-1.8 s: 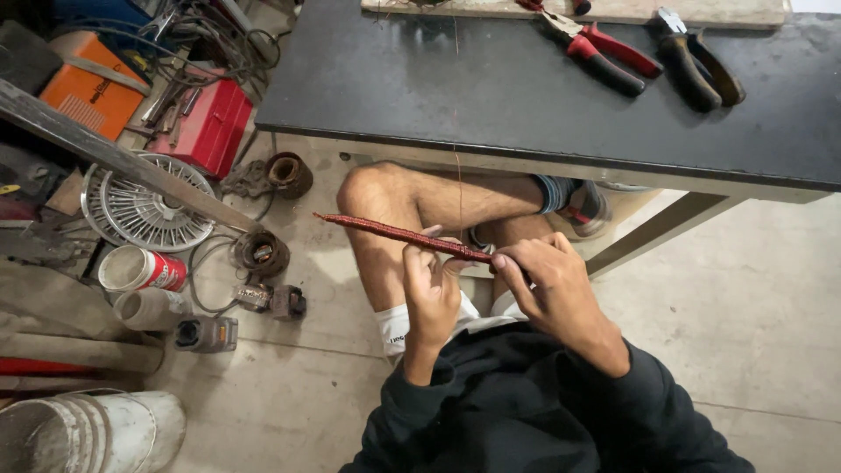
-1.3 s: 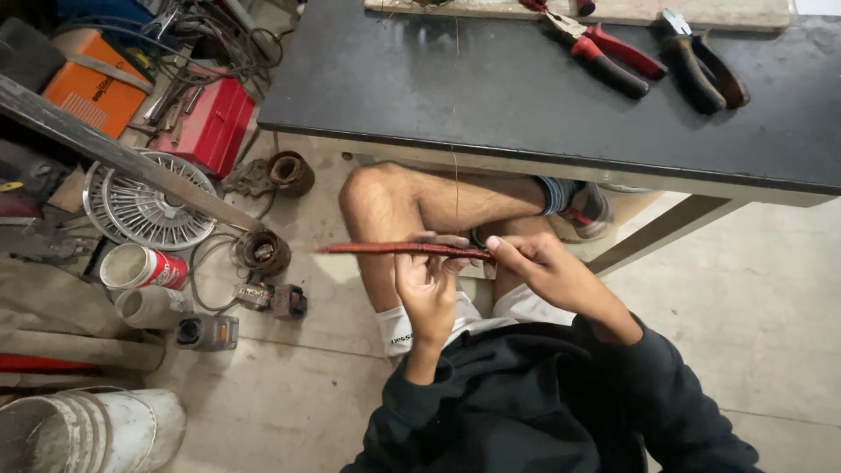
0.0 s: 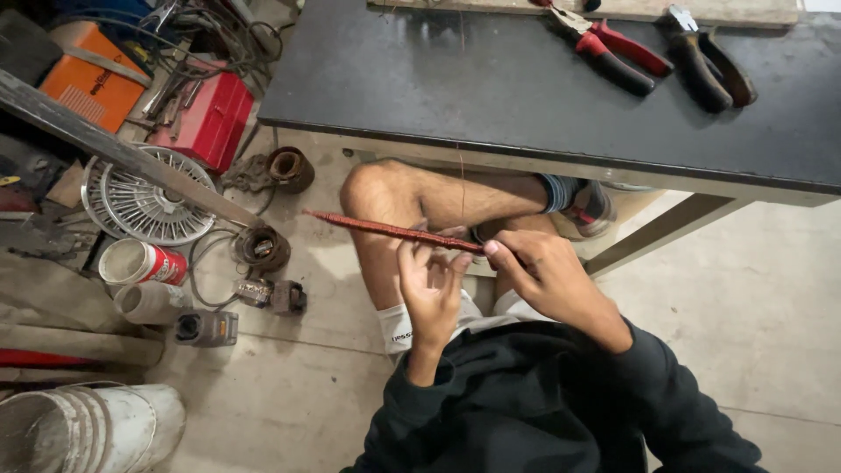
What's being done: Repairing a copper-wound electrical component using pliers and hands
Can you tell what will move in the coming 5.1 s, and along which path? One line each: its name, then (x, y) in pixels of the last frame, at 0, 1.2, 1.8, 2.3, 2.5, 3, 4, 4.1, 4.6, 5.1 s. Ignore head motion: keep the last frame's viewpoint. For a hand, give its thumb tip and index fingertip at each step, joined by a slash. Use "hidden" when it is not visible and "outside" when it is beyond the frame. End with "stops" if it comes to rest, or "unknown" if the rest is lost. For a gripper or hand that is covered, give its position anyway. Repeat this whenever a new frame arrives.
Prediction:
copper wire-wound rod: (418, 236) (493, 141) (529, 167) (572, 207) (572, 212) (569, 211) (564, 200) (565, 196) (571, 171) (567, 181)
left hand: (478, 254)/(430, 222) (524, 211)/(531, 203) (528, 228)/(506, 218) (536, 226)/(512, 157) (528, 234)/(512, 207) (518, 226)/(516, 210) (519, 222)/(514, 209) (520, 220)/(514, 206) (520, 206)/(510, 196) (518, 209)/(512, 197)
right hand: (493, 246)/(503, 268) (521, 223)/(502, 237) (563, 247)/(547, 241) (557, 213)/(565, 221) (543, 221)/(537, 210) (543, 218)/(535, 204) (530, 216)/(532, 205) (530, 214)/(533, 203) (535, 191)/(530, 188) (528, 201)/(530, 190)

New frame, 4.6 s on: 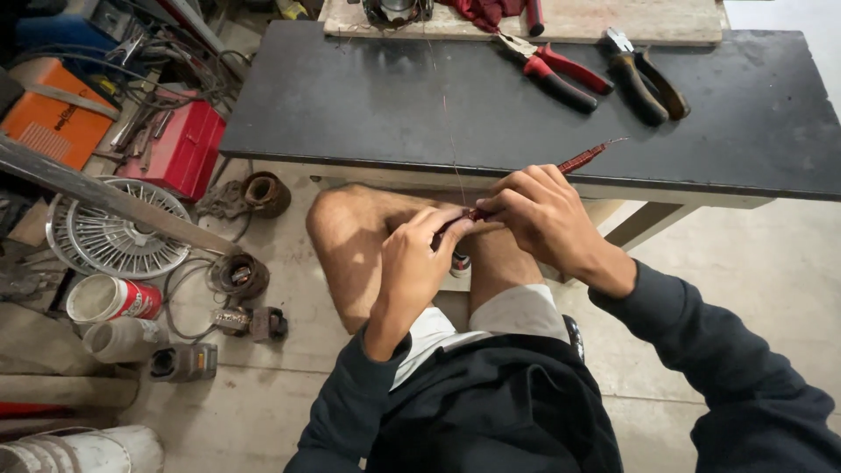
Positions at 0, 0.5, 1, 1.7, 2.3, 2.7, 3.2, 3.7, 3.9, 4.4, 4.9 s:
copper wire-wound rod: (522, 189) (518, 199) (515, 193) (510, 190) (511, 196) (509, 181) (504, 184) (508, 171) (504, 167) (503, 169) (507, 160)
left hand: (475, 224)/(467, 215) (474, 227)/(468, 215) (466, 217)/(459, 207) (463, 216)/(455, 202) (463, 211)/(460, 198) (461, 208)/(455, 192) (456, 201)/(457, 189) (460, 195)/(455, 184) (457, 191)/(452, 183) (457, 193)/(453, 182) (460, 184)/(457, 174)
right hand: (490, 209)/(485, 206) (484, 218)/(485, 208) (492, 206)/(484, 204) (485, 206)/(481, 197) (485, 207)/(484, 198) (473, 205)/(472, 187) (472, 201)/(478, 180) (481, 192)/(474, 182) (478, 184)/(473, 180) (473, 185)/(473, 175) (476, 184)/(476, 168)

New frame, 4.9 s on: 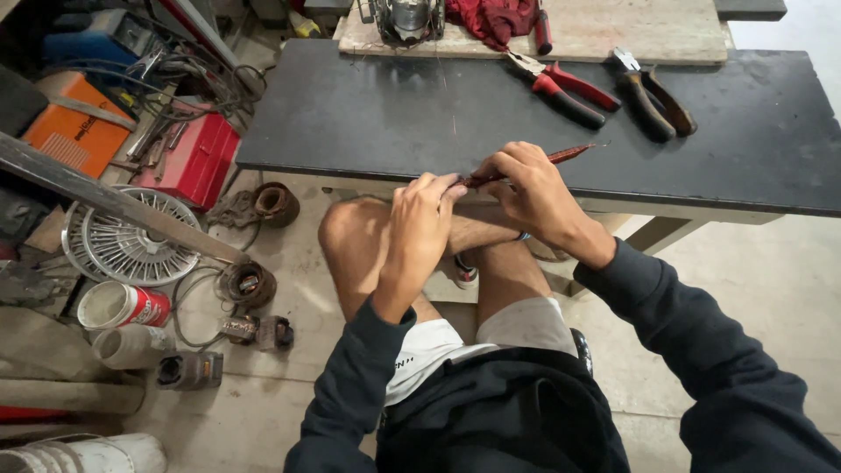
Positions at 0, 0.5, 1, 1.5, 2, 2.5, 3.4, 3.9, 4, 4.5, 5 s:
copper wire-wound rod: (510, 169) (513, 175) (515, 163) (511, 165) (507, 156) (507, 161) (504, 152) (505, 134) (504, 134) (505, 139) (503, 131)
left hand: (464, 193)/(462, 183) (472, 191)/(470, 179) (474, 184)/(466, 171) (466, 185)/(462, 173) (467, 174)/(461, 166) (467, 177)/(463, 168) (462, 169)/(459, 161) (456, 156)/(453, 151) (457, 158)/(455, 151) (458, 158)/(456, 150) (458, 149)/(457, 143)
right hand: (480, 192)/(480, 177) (486, 189)/(487, 177) (490, 182)/(487, 170) (478, 176)/(479, 168) (483, 171)/(481, 161) (478, 173)/(480, 164) (476, 163)/(477, 158) (473, 162)/(475, 147) (473, 161)/(475, 145) (473, 153)/(476, 145) (471, 153)/(475, 139)

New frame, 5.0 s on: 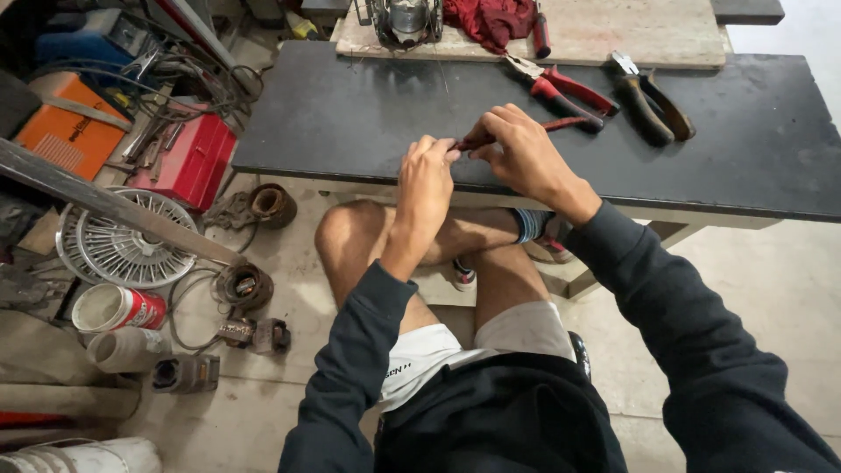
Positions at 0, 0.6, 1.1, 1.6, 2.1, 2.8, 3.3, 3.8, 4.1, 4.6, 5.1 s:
copper wire-wound rod: (502, 135) (504, 139) (497, 134) (492, 121) (490, 127) (492, 112) (493, 125) (487, 107) (485, 115) (483, 105) (490, 109)
left hand: (457, 153)/(456, 147) (459, 151)/(458, 143) (451, 146)/(450, 137) (446, 141)/(445, 135) (448, 138)/(446, 132) (447, 132)/(446, 123) (452, 133)/(452, 123) (448, 121)/(444, 117) (443, 125)/(440, 120) (439, 121)/(435, 108) (444, 120)/(446, 113)
right hand: (470, 157)/(474, 143) (474, 151)/(479, 137) (463, 154)/(466, 131) (457, 144)/(461, 131) (460, 136)/(462, 126) (460, 135)/(467, 117) (466, 128)/(467, 125) (459, 130)/(463, 115) (453, 122)/(462, 122) (451, 121)/(455, 108) (462, 122)/(463, 115)

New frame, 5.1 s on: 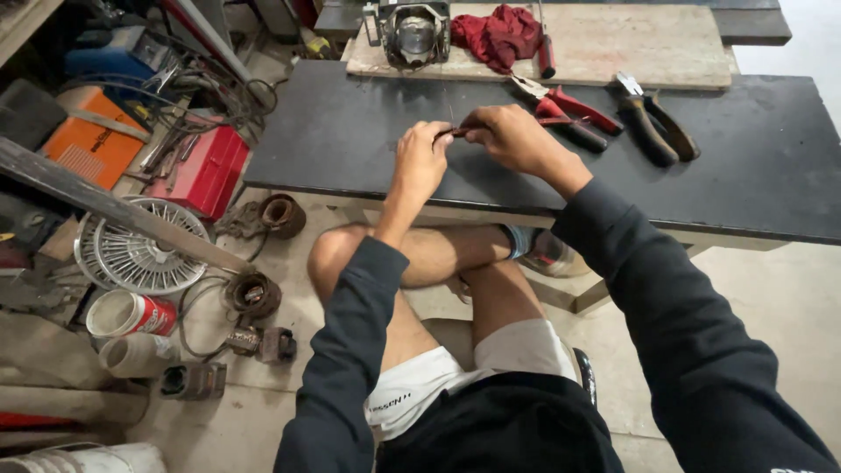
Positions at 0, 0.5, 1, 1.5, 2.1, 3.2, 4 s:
copper wire-wound rod: (495, 127) (496, 118) (482, 122) (471, 115) (477, 116) (481, 109) (478, 105)
left hand: (450, 138)/(452, 131) (460, 131)/(457, 121) (444, 127)/(444, 117) (436, 129)/(438, 118) (435, 126)/(438, 116) (437, 120)/(434, 110) (434, 118)/(433, 108)
right hand: (468, 141)/(469, 134) (464, 135)/(468, 118) (460, 122)/(459, 128) (463, 129)/(452, 120) (454, 129)/(454, 121) (452, 127)/(451, 116) (448, 116)/(457, 113)

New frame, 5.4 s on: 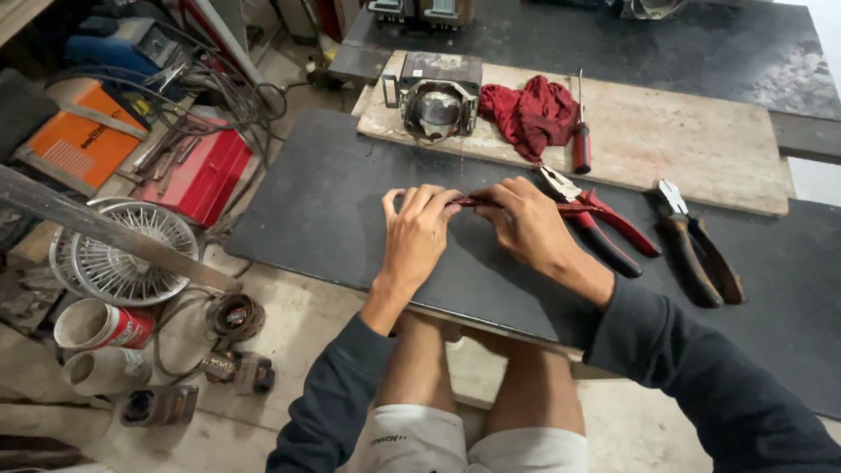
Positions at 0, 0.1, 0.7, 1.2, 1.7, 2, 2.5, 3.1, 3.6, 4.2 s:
copper wire-wound rod: (506, 204) (507, 204) (509, 200) (509, 201) (513, 197) (514, 190) (520, 188) (524, 185) (525, 184) (516, 193)
left hand: (459, 209)/(459, 195) (459, 208)/(460, 193) (463, 206)/(462, 193) (465, 202)/(468, 192) (466, 200)/(468, 187) (466, 197)/(468, 185) (468, 191)/(470, 187) (472, 184)/(466, 194) (471, 186)/(469, 196) (467, 190)/(468, 188)
right hand: (478, 213)/(479, 199) (477, 211)/(479, 200) (483, 210)/(486, 199) (485, 211)/(485, 195) (486, 210)/(485, 194) (485, 203)/(486, 191) (484, 193)/(487, 195) (484, 188)/(488, 198) (484, 187)/(492, 198) (483, 197)/(491, 192)

